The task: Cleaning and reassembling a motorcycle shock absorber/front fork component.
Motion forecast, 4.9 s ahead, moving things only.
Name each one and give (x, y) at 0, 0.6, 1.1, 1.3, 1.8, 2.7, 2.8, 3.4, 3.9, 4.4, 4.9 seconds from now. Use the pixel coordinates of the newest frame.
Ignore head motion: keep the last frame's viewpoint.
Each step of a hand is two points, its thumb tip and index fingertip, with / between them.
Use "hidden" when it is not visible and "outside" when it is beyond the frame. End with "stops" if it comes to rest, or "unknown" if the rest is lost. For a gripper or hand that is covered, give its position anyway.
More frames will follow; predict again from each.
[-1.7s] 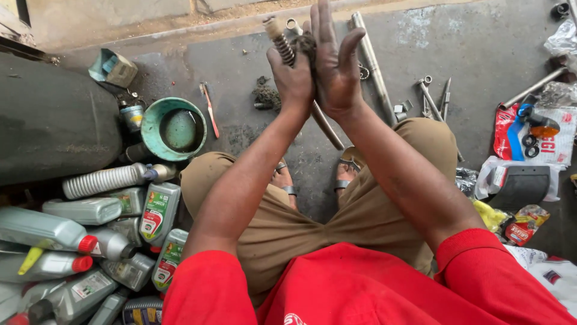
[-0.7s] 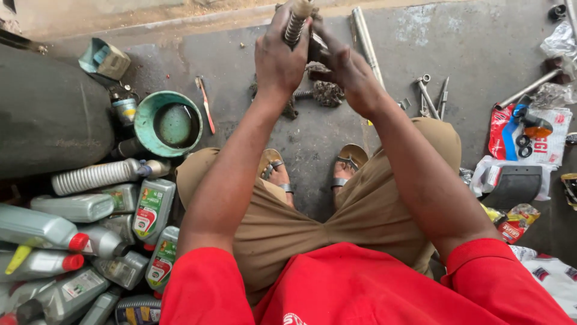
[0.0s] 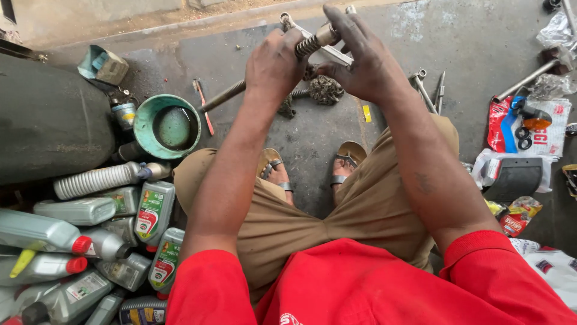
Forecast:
long metal coil spring with white collar: (275, 61) (312, 59) (331, 86) (329, 77) (306, 54) (296, 48) stops
dark greasy cotton waste rag: (307, 70) (331, 70) (337, 118) (335, 106) (333, 63) (322, 52) (322, 53) (321, 57) (321, 57) (321, 58) (376, 31)
left hand: (304, 48)/(296, 41) (334, 60)/(331, 58) (354, 103)/(346, 94) (345, 89)/(340, 83) (331, 50)/(326, 48) (322, 38)/(313, 15) (321, 39)/(314, 17) (320, 40)/(313, 28) (322, 42)/(312, 35) (325, 46)/(313, 24) (321, 46)/(312, 36)
right hand: (320, 66)/(333, 5) (350, 57)/(344, 6) (351, 97)/(324, 71) (345, 87)/(326, 67) (351, 41)/(338, 8) (321, 59)/(312, 53) (322, 58)/(314, 55) (327, 53)/(326, 49) (345, 30)/(343, 24) (311, 84)/(312, 26) (382, 9)/(377, 7)

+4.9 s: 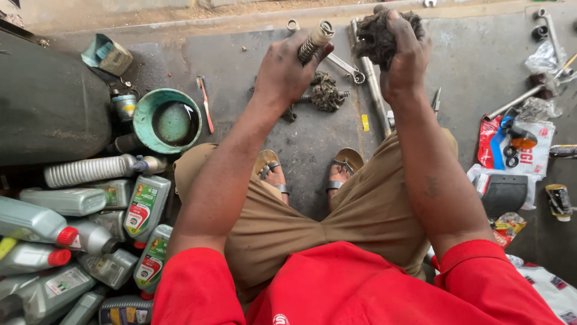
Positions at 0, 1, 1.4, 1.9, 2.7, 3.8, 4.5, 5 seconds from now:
long metal coil spring with white collar: (306, 51) (315, 72) (296, 67) (282, 68) (241, 44) (211, 53) (206, 56) (185, 62)
dark greasy cotton waste rag: (383, 38) (334, 85) (370, 54) (378, 40) (315, 96) (327, 83) (331, 85) (334, 80)
left hand: (329, 48)/(321, 37) (323, 73)/(332, 26) (334, 69)/(329, 14) (309, 61)/(306, 36) (283, 59)/(298, 36) (185, 29)/(216, 48) (181, 35)/(213, 51) (178, 36)/(201, 53)
right hand: (391, 16)/(386, 14) (333, 57)/(322, 57) (378, 30)/(356, 38) (401, 29)/(383, 19) (301, 83)/(313, 85) (337, 52)/(336, 62) (323, 68)/(321, 57) (321, 59)/(334, 55)

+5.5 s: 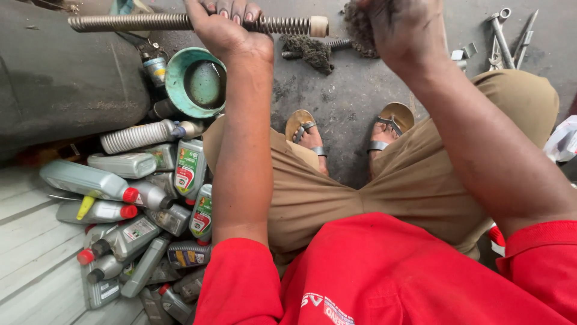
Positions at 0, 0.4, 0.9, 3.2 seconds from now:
long metal coil spring with white collar: (198, 23) (216, 22) (235, 18) (253, 32)
dark greasy cotton waste rag: (362, 27) (317, 43) (333, 52) (326, 54)
left hand: outside/(210, 13) outside/(227, 15) outside/(259, 18) (244, 5)/(255, 25)
right hand: (357, 2)/(361, 0) (310, 60)/(305, 30) (322, 48)/(328, 46) (313, 55)/(327, 30)

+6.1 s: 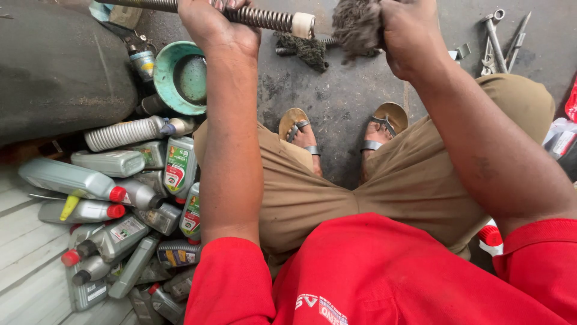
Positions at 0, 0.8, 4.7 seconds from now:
dark greasy cotton waste rag: (357, 24) (316, 48) (363, 21)
right hand: (372, 10)/(376, 9) (315, 70)/(314, 19) outside/(385, 3)

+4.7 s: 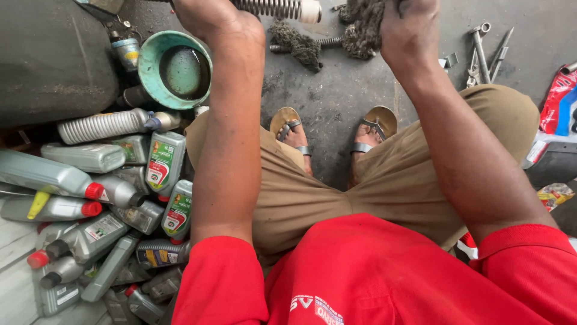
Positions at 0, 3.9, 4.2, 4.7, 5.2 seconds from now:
dark greasy cotton waste rag: (365, 20) (321, 50) (338, 89) (360, 104) (361, 42)
right hand: outside/(388, 3) (329, 37)/(344, 38) (325, 61)/(340, 70) (320, 87)/(334, 89) (326, 53)/(346, 8)

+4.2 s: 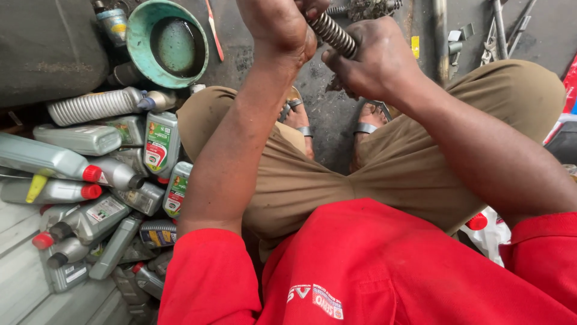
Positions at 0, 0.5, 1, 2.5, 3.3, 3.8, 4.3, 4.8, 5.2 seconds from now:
long metal coil spring with white collar: hidden (322, 28) hidden outside (358, 17) (357, 17) (358, 10) (366, 3) outside
dark greasy cotton waste rag: (341, 83) (364, 100) (367, 35) (433, 3) (434, 21) (429, 24) stops
right hand: (327, 53)/(343, 62) (321, 82)/(336, 82) (328, 46)/outside outside outside outside stops

